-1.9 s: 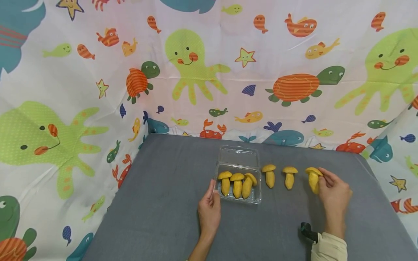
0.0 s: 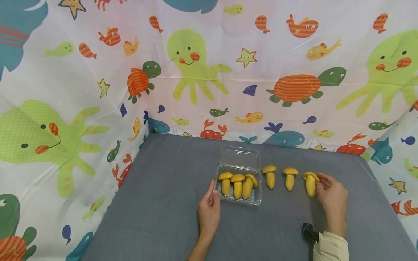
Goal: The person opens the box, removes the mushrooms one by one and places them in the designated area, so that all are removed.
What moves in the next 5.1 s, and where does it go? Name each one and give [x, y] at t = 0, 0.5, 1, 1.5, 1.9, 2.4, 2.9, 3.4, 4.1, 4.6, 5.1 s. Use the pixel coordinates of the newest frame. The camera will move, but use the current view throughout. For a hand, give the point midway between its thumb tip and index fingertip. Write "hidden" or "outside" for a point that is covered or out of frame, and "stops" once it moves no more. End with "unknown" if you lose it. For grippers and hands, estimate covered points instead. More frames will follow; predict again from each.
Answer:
yellow mushroom: [225, 183] [225, 183] [225, 183] [225, 183] [225, 183] [225, 183] [224, 185] [224, 184] [225, 183] [234, 180] [252, 177]
right hand: [319, 177] [318, 176] [317, 174] [283, 167] [249, 171] [232, 175] [228, 175] [226, 175] [226, 173] [236, 169] [256, 169]

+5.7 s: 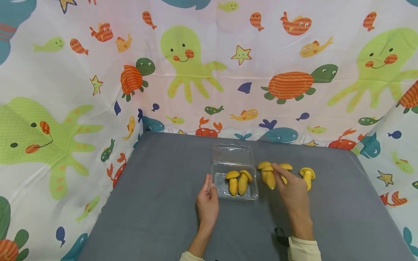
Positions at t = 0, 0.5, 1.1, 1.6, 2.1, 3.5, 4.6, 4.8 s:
yellow mushroom: [270, 177] [273, 181] [272, 190] [270, 196] [269, 200] [273, 202] stops
right hand: [274, 168] [277, 173] [275, 180] [272, 186] [271, 189] [266, 179] [238, 175] [236, 176]

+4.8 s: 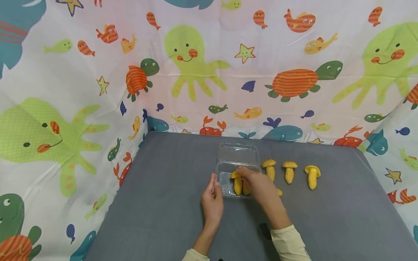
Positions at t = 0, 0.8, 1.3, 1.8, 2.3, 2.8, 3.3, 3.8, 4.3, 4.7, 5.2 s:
yellow mushroom: [238, 182] [238, 183] [239, 182] [240, 180] [254, 176] [276, 177] [289, 183] [296, 188] [296, 193] [295, 196] [295, 200]
right hand: [241, 175] [240, 173] [240, 173] [242, 172] [257, 167] [278, 169] [291, 175] [298, 180] [299, 185] [296, 187] [297, 190]

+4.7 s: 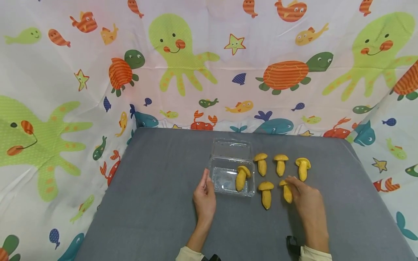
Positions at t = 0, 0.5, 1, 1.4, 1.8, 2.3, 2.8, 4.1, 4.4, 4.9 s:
right hand: [287, 181] [288, 184] [290, 184] [284, 175] [265, 164] [245, 168] [242, 168] [241, 165] [241, 166] [241, 160]

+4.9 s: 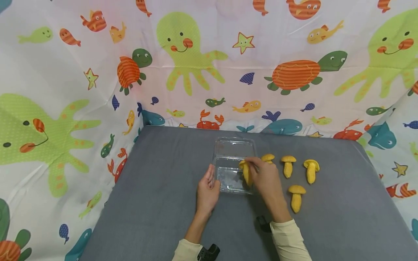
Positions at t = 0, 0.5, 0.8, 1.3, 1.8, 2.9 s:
yellow mushroom: [246, 172] [261, 166] [277, 167] [309, 175] [321, 184] [316, 195]
right hand: [248, 161] [264, 156] [281, 156] [313, 164] [326, 172] [321, 184]

